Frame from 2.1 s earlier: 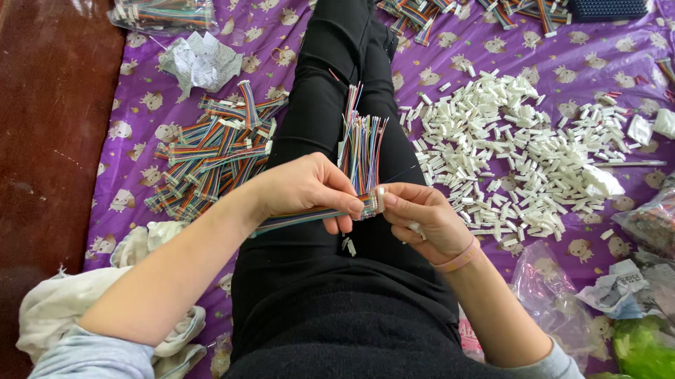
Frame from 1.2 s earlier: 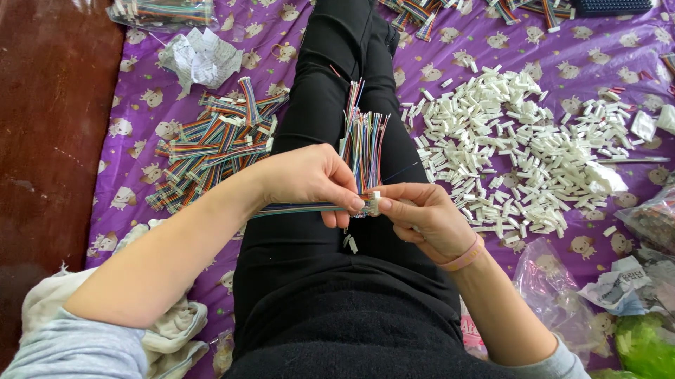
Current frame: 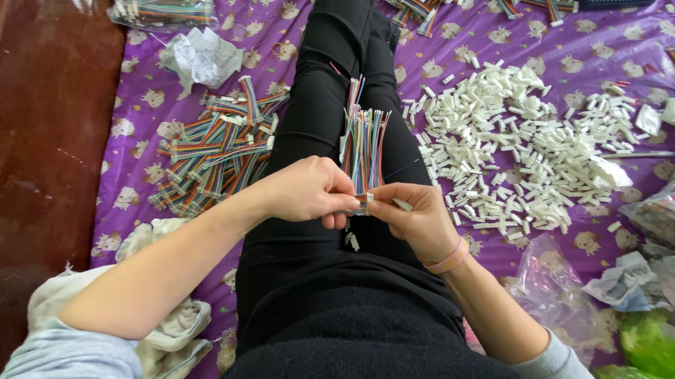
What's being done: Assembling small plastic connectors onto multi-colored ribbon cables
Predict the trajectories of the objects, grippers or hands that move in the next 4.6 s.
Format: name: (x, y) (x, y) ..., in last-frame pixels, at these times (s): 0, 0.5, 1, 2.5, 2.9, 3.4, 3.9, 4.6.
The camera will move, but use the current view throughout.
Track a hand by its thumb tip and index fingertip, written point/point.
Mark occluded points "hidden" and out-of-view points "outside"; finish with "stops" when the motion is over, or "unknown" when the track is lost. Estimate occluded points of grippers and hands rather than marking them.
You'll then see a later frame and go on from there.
rainbow ribbon cable: (314, 207) (315, 202) (315, 185) (319, 199) (278, 170) (226, 132) stops
rainbow ribbon cable: hidden hidden hidden hidden hidden (348, 147) (330, 133) (353, 148)
white plastic connector: (370, 202) (371, 198) (381, 190) (371, 196) hidden hidden hidden hidden
handful of white connectors: (404, 205) (409, 215) (414, 225) hidden (418, 209) hidden hidden hidden
left hand: (355, 207)/(355, 219) (358, 202)/(352, 217) (365, 196)/(350, 193) (354, 185)/(348, 189) (295, 147)/(292, 145) (342, 158)/(324, 165) (353, 188)/(362, 183) (316, 140)/(354, 157)
right hand: (368, 207)/(369, 196) (369, 201)/(368, 191) (382, 193)/(377, 187) (370, 199)/(367, 191) (395, 167)/(385, 169) (373, 165)/(357, 174) (355, 187)/(351, 194) (366, 185)/(365, 191)

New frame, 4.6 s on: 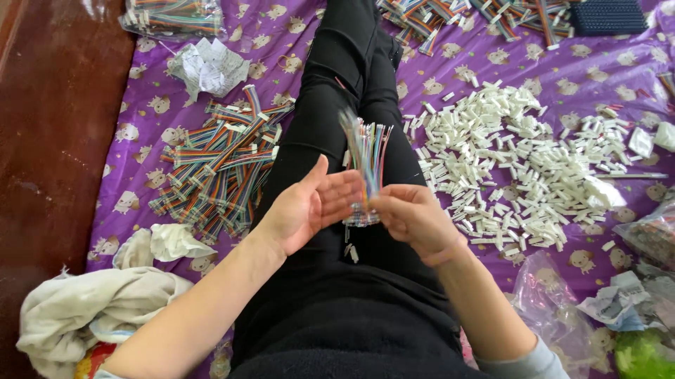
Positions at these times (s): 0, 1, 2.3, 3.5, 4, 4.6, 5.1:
rainbow ribbon cable: (360, 163) (366, 142) (351, 176) (346, 235) (338, 220) (326, 231) (325, 232)
handful of white connectors: hidden hidden hidden hidden (386, 205) (394, 211) (401, 213)
left hand: (324, 155)/(360, 172) (386, 200)/(381, 188) (347, 118)/(355, 121) (385, 203)/(386, 204) (370, 183)/(372, 187) (368, 207)/(371, 207) (372, 217)/(372, 219)
right hand: (370, 200)/(370, 206) (376, 207)/(379, 215) (356, 236)/(364, 243) (388, 179)/(376, 176) (389, 191)/(367, 176) (390, 188)/(365, 182) (376, 213)/(374, 214)

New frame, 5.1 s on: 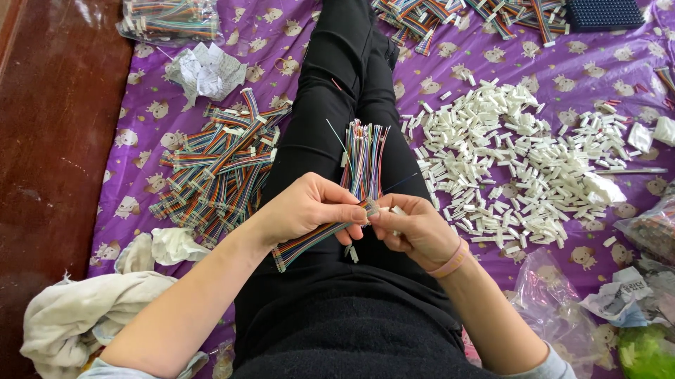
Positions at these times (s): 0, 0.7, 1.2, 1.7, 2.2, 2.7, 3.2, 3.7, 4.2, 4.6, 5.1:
rainbow ribbon cable: (322, 233) (321, 242) (312, 236) (309, 232) (307, 235) (305, 236) (304, 238) (306, 242) (316, 226) (318, 213) (264, 200)
white plastic connector: (376, 214) (376, 223) (376, 222) (374, 224) (372, 222) (371, 226) (369, 225) (366, 226) (370, 219) (372, 206) (305, 185)
handful of white connectors: (398, 213) (401, 218) (403, 219) (405, 221) (407, 222) (407, 221) (404, 222) (398, 224) (403, 221) (404, 212) (424, 212)
left hand: (368, 217)/(368, 219) (368, 235)/(369, 235) (362, 237)/(362, 236) (360, 238)/(360, 236) (360, 236)/(358, 236) (360, 236)/(359, 236) (357, 238)/(356, 236) (357, 236)/(356, 237) (357, 226)/(359, 238) (355, 214)/(351, 224) (291, 170)/(285, 152)
right hand: (373, 213)/(371, 213) (373, 225)/(371, 220) (385, 224)/(376, 215) (382, 227)/(372, 215) (379, 221)/(370, 210) (376, 227)/(370, 213) (372, 227)/(368, 218) (364, 229)/(365, 218) (369, 225)/(370, 214) (369, 208)/(371, 203) (411, 172)/(399, 182)

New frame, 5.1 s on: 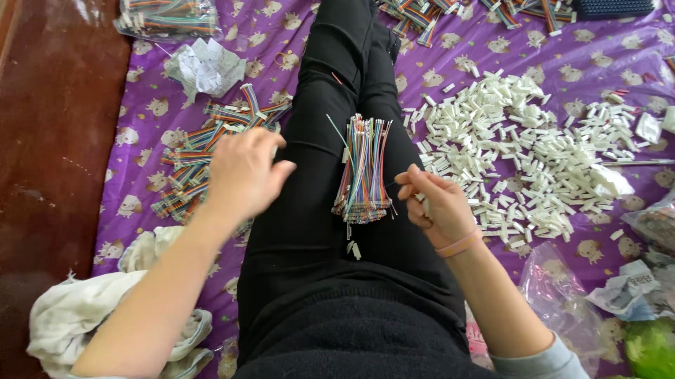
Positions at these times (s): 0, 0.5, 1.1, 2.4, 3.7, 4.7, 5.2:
rainbow ribbon cable: (262, 195) (205, 182) stops
rainbow ribbon cable: hidden (355, 172) (346, 147) (340, 221) (336, 224) (317, 224) (322, 242)
white plastic connector: (303, 180) (231, 157) stops
handful of white connectors: (425, 206) hidden hidden hidden hidden (388, 207) (395, 217)
left hand: (289, 165)/(283, 146) (367, 223)/(349, 221) (379, 200)/(383, 195) (385, 182)/(379, 191) (379, 191)/(382, 192) (360, 192)/(363, 192) (372, 229)/(375, 226)
right hand: (412, 166)/(399, 175) (368, 211)/(363, 221) (371, 214)/(368, 214) (393, 167)/(380, 169) (398, 174)/(380, 189) (387, 203)/(372, 181) (378, 202)/(374, 192)

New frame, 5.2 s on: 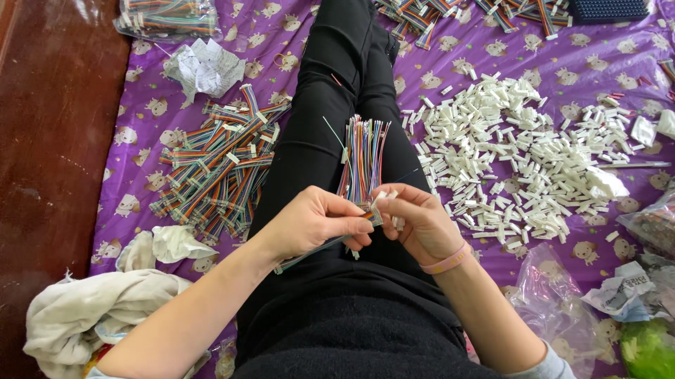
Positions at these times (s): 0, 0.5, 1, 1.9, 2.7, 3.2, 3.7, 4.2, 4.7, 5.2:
rainbow ribbon cable: (323, 242) (322, 239) (315, 232) (312, 224) (314, 218) (315, 219) (312, 217) (320, 212) (317, 217) (315, 196)
white plastic connector: (380, 198) (373, 203) (378, 212) (375, 215) (373, 211) (369, 216) (369, 216) (375, 206) (369, 208) (376, 200)
handful of white connectors: (395, 218) (403, 216) (408, 226) (414, 220) (410, 217) (402, 219) (402, 218) (408, 213) (398, 236) (401, 228)
left hand: (372, 230)/(375, 227) (373, 225)/(376, 222) (365, 229)/(364, 228) (362, 228)/(361, 225) (355, 219)/(358, 230) (352, 221)/(356, 232) (349, 210)/(352, 208) (360, 219)/(353, 228) (360, 224)/(353, 231) (361, 207)/(360, 203)
right hand: (378, 203)/(374, 193) (380, 203)/(375, 194) (382, 213)/(371, 204) (377, 218)/(372, 203) (369, 218)/(372, 207) (364, 219)/(368, 210) (364, 217)/(367, 208) (371, 206)/(373, 199) (367, 210)/(368, 204) (376, 198)/(375, 196)

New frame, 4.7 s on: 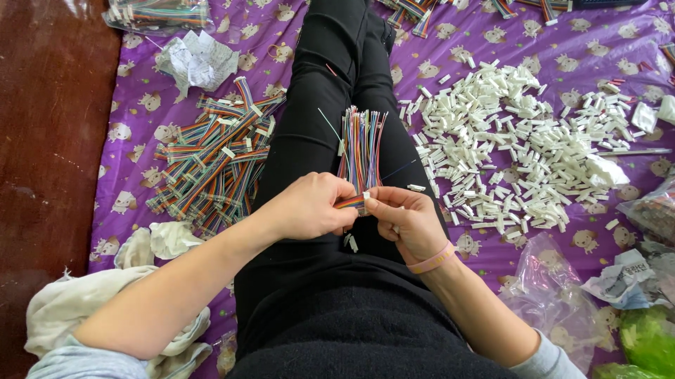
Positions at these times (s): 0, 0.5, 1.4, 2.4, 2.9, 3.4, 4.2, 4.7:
rainbow ribbon cable: (313, 211) (311, 189) (304, 192) hidden hidden hidden hidden hidden
rainbow ribbon cable: hidden hidden hidden (340, 140) (359, 141) (339, 164) (341, 222) (333, 205)
handful of white connectors: (395, 228) (399, 220) (393, 224) hidden hidden hidden hidden (400, 193)
left hand: (358, 217)/(350, 223) (358, 199)/(356, 196) (353, 204)/(352, 200) (373, 183)/(391, 178) (379, 190)/(381, 188) (337, 132)/(347, 138) (382, 186)/(382, 185) (359, 163)/(363, 161)
right hand: (364, 202)/(366, 197) (374, 191)/(372, 188) (365, 191)/(361, 192) (375, 192)/(376, 203) (363, 203)/(364, 223) (360, 222)/(358, 232) (384, 156)/(368, 155) (401, 178)/(375, 157)

